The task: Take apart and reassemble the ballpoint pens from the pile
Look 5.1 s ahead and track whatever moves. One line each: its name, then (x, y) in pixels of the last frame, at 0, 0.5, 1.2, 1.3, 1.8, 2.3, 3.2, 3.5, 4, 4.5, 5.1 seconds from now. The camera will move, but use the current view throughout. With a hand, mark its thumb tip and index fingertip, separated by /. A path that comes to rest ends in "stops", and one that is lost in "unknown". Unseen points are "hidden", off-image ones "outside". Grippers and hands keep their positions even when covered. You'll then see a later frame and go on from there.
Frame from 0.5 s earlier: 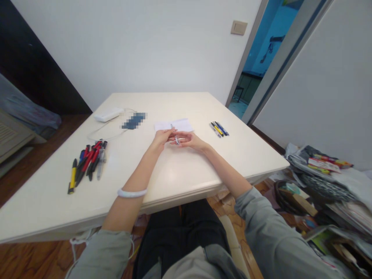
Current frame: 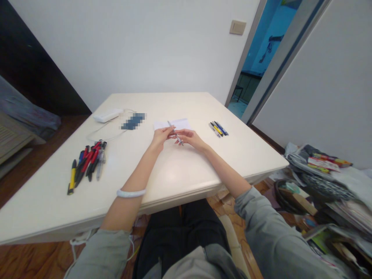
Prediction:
white and black ballpoint pen: (175, 133) (195, 126) (209, 129) (209, 129) (209, 131) stops
clear ballpoint pen (barrel): (100, 164) (100, 164) (100, 164) (100, 164) (100, 164) (100, 164) hidden hidden (129, 153) (161, 142) (167, 141)
left hand: (177, 125)/(176, 130) (176, 134)/(175, 130) (175, 138)/(173, 133) (176, 138)/(174, 132) (175, 135)/(175, 129) (137, 141)/(139, 138) (114, 147)/(115, 144) (115, 148)/(116, 146) (136, 142)/(134, 137) (168, 134)/(162, 127) (170, 129)/(164, 127)
right hand: (178, 138)/(175, 134) (196, 130)/(195, 127) (213, 132)/(208, 129) (213, 132)/(208, 129) (206, 130)/(201, 127) (194, 133)/(188, 133) (190, 136)/(184, 136) (190, 136)/(184, 137) (184, 135)/(179, 136) (167, 135)/(168, 131) (164, 141)/(164, 131)

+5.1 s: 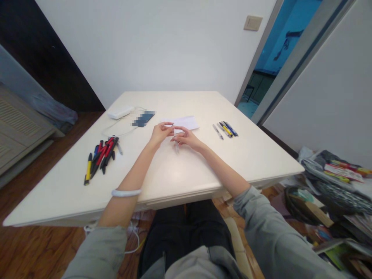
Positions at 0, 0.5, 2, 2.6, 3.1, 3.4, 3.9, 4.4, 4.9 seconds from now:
clear ballpoint pen (barrel): (176, 139) (177, 138) (192, 130) (180, 131) (180, 135) (180, 136) (182, 140) (187, 143) (193, 142)
left hand: (178, 127)/(173, 125) (178, 128)/(176, 126) (187, 141)/(183, 139) (172, 120)/(173, 124) (175, 120)/(175, 124) (175, 120)/(173, 125) (177, 122)/(173, 127) (180, 124)/(175, 128) (182, 122)/(177, 127)
right hand: (172, 139)/(173, 129) (176, 138)/(173, 130) (199, 115)/(197, 126) (181, 130)/(180, 133) (176, 135)/(177, 140) (175, 136)/(178, 140) (174, 136)/(177, 140) (175, 140)/(181, 138) (181, 140)/(187, 139)

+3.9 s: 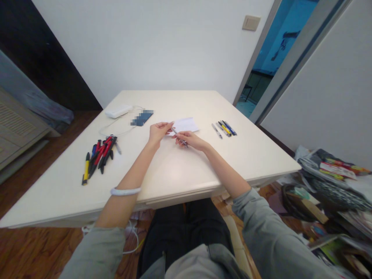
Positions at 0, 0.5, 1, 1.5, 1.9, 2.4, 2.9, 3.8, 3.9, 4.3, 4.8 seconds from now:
clear ballpoint pen (barrel): (181, 139) (186, 142) (192, 141) (195, 143) (197, 142) (201, 139) (204, 138) (202, 143) (202, 145) (203, 146) (204, 141)
clear pen tip section: hidden hidden (177, 126) (176, 125) (173, 122) (180, 132) (187, 142) stops
thin black ink refill: hidden (178, 133) (183, 133) (184, 133) (187, 132) (194, 128) (197, 126) (196, 132) (196, 133) (197, 133) (202, 127)
left hand: (176, 121)/(172, 126) (179, 124)/(174, 128) (181, 121)/(176, 126) (179, 119)/(175, 124) (176, 116)/(173, 123) (194, 137)/(186, 138) (191, 139)/(187, 138) (194, 126)/(191, 131) (195, 127)/(192, 132) (190, 124)/(190, 129) (194, 140)/(194, 141)
right hand: (173, 135)/(176, 139) (174, 140)/(180, 138) (180, 139)/(186, 138) (184, 138)/(186, 140) (187, 138)/(189, 140) (192, 132)/(193, 135) (194, 131)/(196, 133) (193, 136)/(197, 138) (193, 138)/(196, 139) (194, 140)/(198, 140) (200, 132)/(202, 133)

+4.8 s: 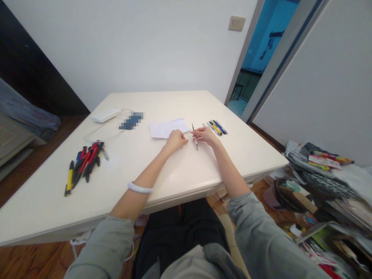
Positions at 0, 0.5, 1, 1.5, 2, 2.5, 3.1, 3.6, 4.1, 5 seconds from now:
thin black ink refill: (193, 128) (192, 129) (188, 134) (188, 132) (188, 129) (189, 128) (190, 128) (187, 130) (180, 127) (186, 138)
left hand: (186, 141)/(185, 142) (184, 137)/(180, 138) (182, 145)/(177, 144) (183, 140)/(181, 141) (182, 136)/(182, 136) (170, 136)/(172, 130) (169, 132)/(169, 126) (183, 130)/(184, 132) (178, 123)/(179, 128) (186, 136)/(184, 138)
right hand: (191, 133)/(193, 134) (190, 134)/(191, 135) (186, 139)/(187, 140) (186, 138)/(188, 139) (186, 135)/(188, 135) (187, 133)/(188, 134) (188, 133)/(189, 134) (184, 135)/(187, 136) (186, 139)/(187, 138) (193, 139)/(190, 139)

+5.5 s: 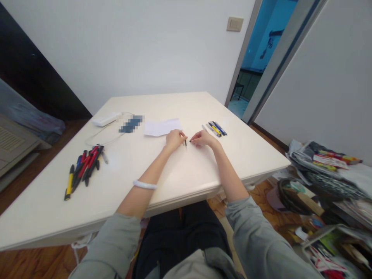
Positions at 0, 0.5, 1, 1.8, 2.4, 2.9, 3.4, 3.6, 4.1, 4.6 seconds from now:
left hand: (187, 137)/(185, 138) (188, 141)/(191, 141) (187, 140)/(191, 141) (186, 136)/(189, 135) (178, 137)/(178, 136) (173, 139)/(174, 138) (176, 139)/(176, 138) (178, 140)/(177, 139) (176, 139)/(176, 138) (183, 138)/(180, 140)
right hand: (191, 145)/(191, 142) (193, 145)/(193, 144) (196, 143)/(196, 144) (198, 136)/(196, 136) (197, 130)/(196, 131) (208, 127)/(207, 126) (203, 131)/(209, 125) (207, 130)/(210, 126) (209, 130)/(210, 126) (197, 136)/(198, 136)

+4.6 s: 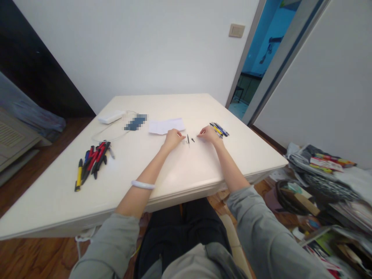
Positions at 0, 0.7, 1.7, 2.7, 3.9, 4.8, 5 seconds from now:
clear ballpoint pen (barrel): (201, 137) (188, 132) (183, 136) (184, 133) (183, 133) (185, 134) (185, 136)
small black pen clicker: (193, 139) (193, 139) (193, 139) (193, 139) (193, 139) (191, 132) (189, 129)
left hand: (185, 137)/(182, 139) (188, 126)/(186, 132) (189, 132)/(187, 135) (190, 134)/(189, 135) (187, 127)/(187, 129) (189, 133)/(189, 134) (191, 135)/(191, 136)
right hand: (199, 136)/(200, 135) (185, 133)/(187, 133) (195, 137)/(193, 138) (183, 128)/(184, 130) (193, 133)/(192, 133) (189, 133)/(188, 133) (187, 125)/(185, 126)

